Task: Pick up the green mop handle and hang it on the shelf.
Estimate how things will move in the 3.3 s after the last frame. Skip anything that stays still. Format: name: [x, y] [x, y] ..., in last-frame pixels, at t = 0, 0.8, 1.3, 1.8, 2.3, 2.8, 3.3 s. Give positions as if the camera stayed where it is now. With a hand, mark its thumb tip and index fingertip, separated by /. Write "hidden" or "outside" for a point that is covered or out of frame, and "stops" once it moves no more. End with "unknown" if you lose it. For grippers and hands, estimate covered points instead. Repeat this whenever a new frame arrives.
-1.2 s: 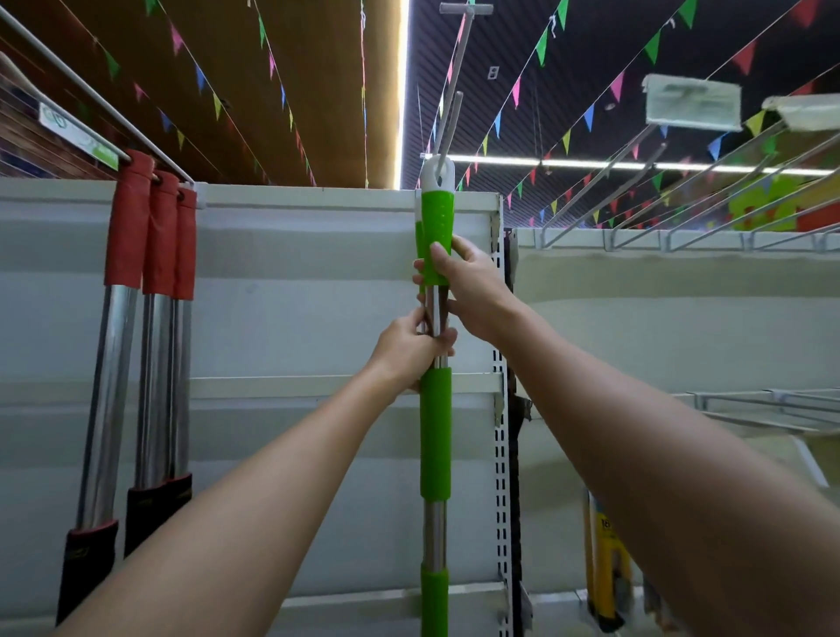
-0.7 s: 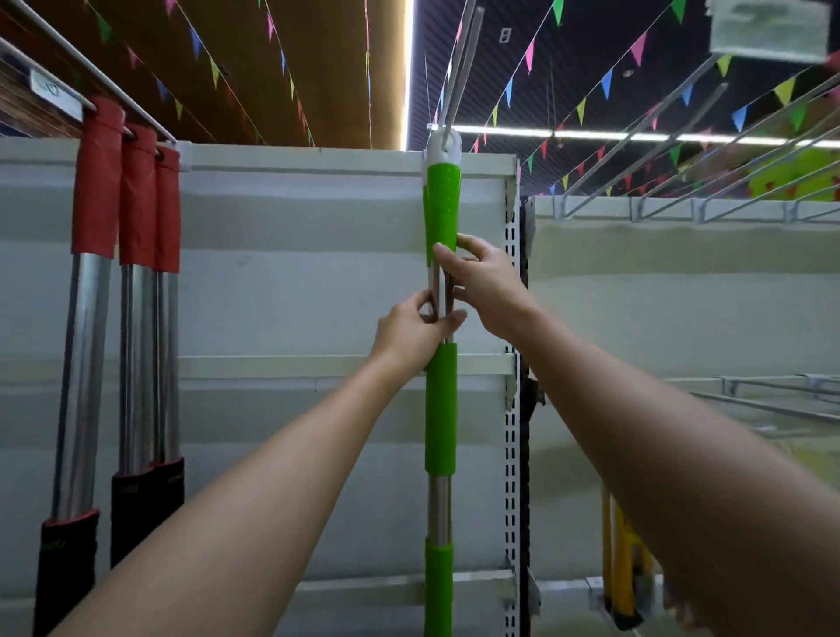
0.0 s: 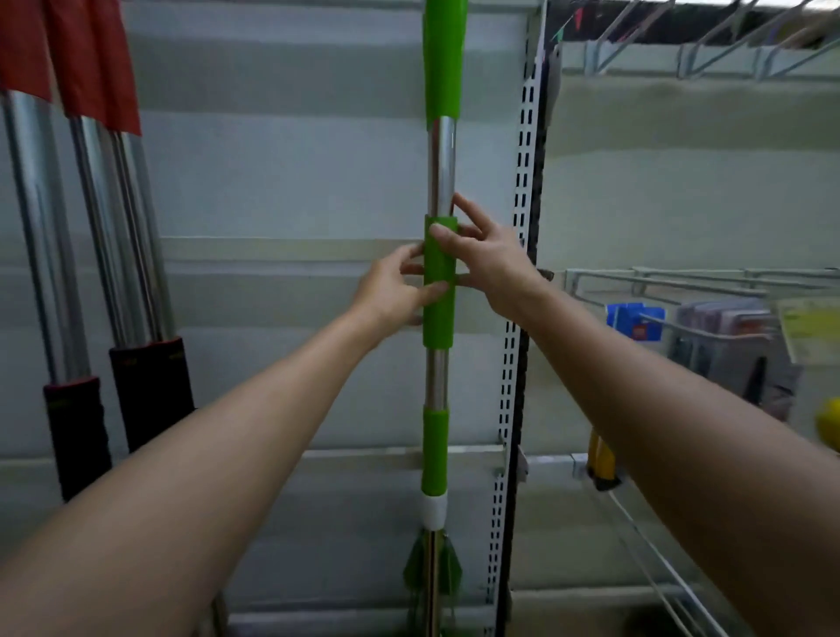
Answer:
left hand: [445, 284]/[429, 243] [448, 390]/[439, 343] [459, 391]/[442, 342] [446, 392]/[439, 354] [446, 395]/[439, 361] [450, 415]/[444, 362] [445, 417]/[422, 348]
right hand: [433, 232]/[449, 195] [412, 349]/[438, 308] [434, 355]/[437, 320] [425, 351]/[448, 305] [426, 364]/[456, 311] [420, 374]/[445, 326] [415, 370]/[434, 336]

